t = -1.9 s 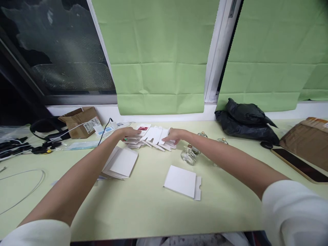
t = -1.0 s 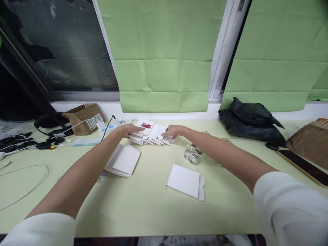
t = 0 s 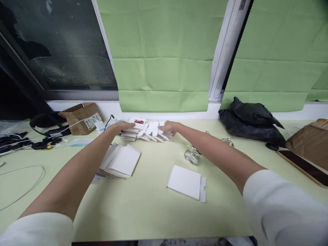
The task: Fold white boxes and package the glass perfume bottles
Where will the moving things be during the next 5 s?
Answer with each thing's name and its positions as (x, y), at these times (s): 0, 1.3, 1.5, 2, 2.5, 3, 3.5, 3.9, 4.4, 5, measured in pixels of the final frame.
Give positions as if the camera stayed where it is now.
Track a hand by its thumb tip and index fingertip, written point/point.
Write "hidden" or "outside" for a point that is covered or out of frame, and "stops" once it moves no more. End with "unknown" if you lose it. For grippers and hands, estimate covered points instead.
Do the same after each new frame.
white cardboard box: (186, 182) (186, 182) (186, 182) (181, 176) (178, 192) (184, 197) (184, 197) (184, 197) (185, 194) (184, 192)
round glass perfume bottle, green label: hidden hidden hidden hidden (175, 174) (174, 175) (179, 171) (176, 177) (179, 170) (183, 170)
silver perfume cap: hidden hidden hidden hidden (188, 178) (187, 176) (193, 167) (191, 174) (193, 166) (195, 166)
left hand: (137, 125)/(132, 127) (177, 165)/(178, 155) (183, 205)/(190, 171) (178, 192)/(182, 168) (169, 203)/(175, 187) (175, 191)/(174, 158) (184, 186)/(180, 162) (179, 187)/(181, 165) (185, 184)/(177, 160) (188, 178)/(187, 169)
right hand: (155, 129)/(163, 129) (178, 125)/(179, 126) (194, 125)/(192, 130) (203, 169)/(200, 171) (189, 186)/(188, 178) (184, 178)/(186, 177) (190, 171)/(189, 167) (190, 179)/(187, 173) (188, 181)/(185, 161) (190, 173)/(191, 169)

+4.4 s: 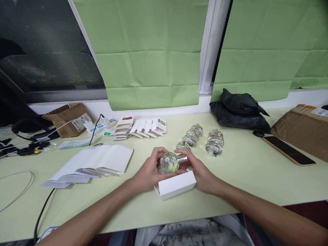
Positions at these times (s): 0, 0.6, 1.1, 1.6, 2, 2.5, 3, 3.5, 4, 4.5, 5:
white cardboard box: (176, 184) (175, 183) (174, 183) (171, 179) (169, 178) (168, 178) (161, 169) (162, 163) (162, 159) (156, 164) (151, 170)
round glass perfume bottle, green label: (169, 163) (172, 163) (174, 164) (206, 160) stops
silver perfume cap: (182, 159) (184, 158) (184, 159) (210, 153) stops
left hand: (176, 175)/(168, 154) (177, 169)/(177, 161) (178, 175)/(178, 164) (169, 178)/(174, 171) (168, 178)/(173, 171) (160, 179)/(166, 169) (163, 160)/(164, 161) (160, 164)/(160, 158) (157, 160)/(149, 147) (159, 160)/(164, 161) (146, 161)/(147, 158)
right hand: (178, 173)/(175, 155) (180, 165)/(181, 162) (181, 166)/(180, 162) (209, 160)/(213, 161) (209, 157)/(211, 153) (184, 197)/(182, 176) (179, 171)/(179, 174) (176, 162)/(177, 148) (167, 160)/(170, 155) (168, 159)/(172, 150) (163, 165)/(164, 160)

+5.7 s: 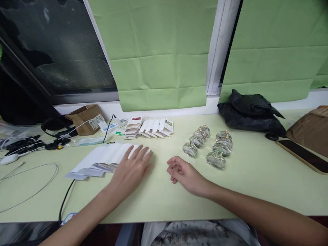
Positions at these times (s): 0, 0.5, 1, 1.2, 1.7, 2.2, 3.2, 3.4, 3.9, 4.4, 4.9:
round glass perfume bottle, pale label: (190, 150) (190, 150) (189, 150) (185, 153) (170, 158) (164, 149) (171, 152) (170, 154) (172, 157) (174, 157) (165, 146)
silver perfume cap: (191, 144) (191, 144) (191, 143) (188, 144) (180, 150) (182, 158) (179, 164) stops
small silver spray nozzle: hidden hidden hidden hidden hidden (167, 140) (182, 150) (182, 152) (182, 155) (183, 156) (184, 156)
left hand: (148, 161)/(152, 153) (154, 161)/(159, 156) (197, 154)/(186, 144) (191, 157)/(184, 147) (174, 163)/(172, 148) (171, 154)/(163, 141) (173, 158)/(175, 142) (172, 160)/(174, 142) (174, 162)/(175, 145) (172, 161)/(174, 145) (171, 151)/(164, 138)
right hand: (169, 170)/(168, 167) (182, 180)/(180, 181) (196, 149)/(191, 138) (188, 148)/(188, 147) (180, 152)/(179, 152) (183, 161)/(181, 161) (185, 153)/(181, 153) (184, 155)/(180, 154) (183, 156)/(184, 159) (188, 152)/(191, 160) (186, 157)/(184, 159)

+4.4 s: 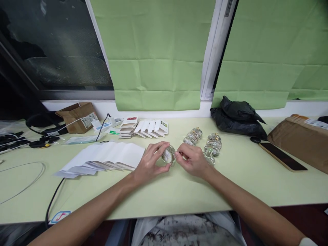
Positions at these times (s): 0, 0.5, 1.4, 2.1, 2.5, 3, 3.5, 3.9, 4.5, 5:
round glass perfume bottle, green label: (210, 160) (210, 160) (210, 160) (210, 160) (210, 160) (207, 157) (193, 166) (185, 165) (181, 162) (180, 163)
round glass perfume bottle, pale label: (168, 154) (160, 145) (185, 148) stops
silver perfume cap: (209, 153) (209, 153) (209, 153) (209, 153) (209, 153) (209, 152) (196, 160) (188, 159) (200, 168) (199, 168)
silver perfume cap: (172, 162) (172, 162) hidden (176, 155) (180, 153) stops
small silver spray nozzle: (177, 154) (178, 155) hidden (182, 159) (184, 157) hidden hidden hidden hidden hidden
left hand: (166, 160)/(168, 144) (165, 150)/(159, 138) (192, 155)/(184, 143) (176, 159)/(174, 157) (180, 156)/(179, 155) (193, 168)/(194, 157) (194, 172)/(194, 166) (185, 171)/(185, 167) (182, 167)/(181, 162) (182, 167)/(181, 164)
right hand: (182, 151)/(184, 158) (179, 157)/(177, 159) (194, 173)/(191, 172) (185, 170)/(180, 165) (186, 168)/(183, 161) (208, 157)/(210, 148) (197, 164)/(193, 161) (191, 163)/(185, 160) (201, 172)/(195, 167) (183, 157)/(181, 159)

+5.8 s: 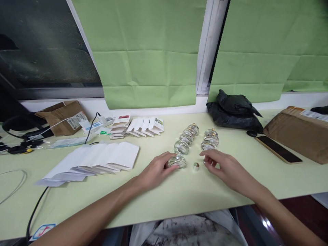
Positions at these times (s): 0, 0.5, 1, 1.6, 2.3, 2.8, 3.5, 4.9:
round glass perfume bottle, green label: (177, 161) (181, 154) (196, 148) (207, 155) stops
silver perfume cap: (196, 166) (196, 166) (196, 166) (196, 166) (201, 161) (203, 161) (203, 161) hidden
left hand: (178, 165)/(178, 159) (182, 158)/(181, 148) (197, 152)/(196, 140) (195, 169)/(188, 163) (203, 166)/(198, 165) (174, 159)/(167, 159) (178, 159)/(172, 153) (162, 162)/(167, 158)
right hand: (208, 162)/(201, 159) (208, 162)/(205, 162) (206, 163)/(202, 165) (212, 159)/(211, 155) (207, 165)/(214, 156) (208, 165)/(214, 157) (210, 173)/(220, 173) (177, 175)/(182, 178)

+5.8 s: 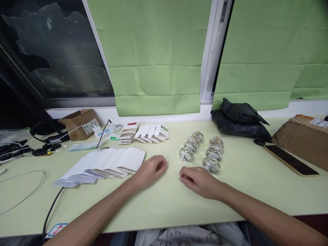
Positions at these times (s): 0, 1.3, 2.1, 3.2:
right hand: (184, 178)/(184, 180) (190, 177)/(186, 183) (192, 178)/(181, 177) (188, 179)/(182, 180)

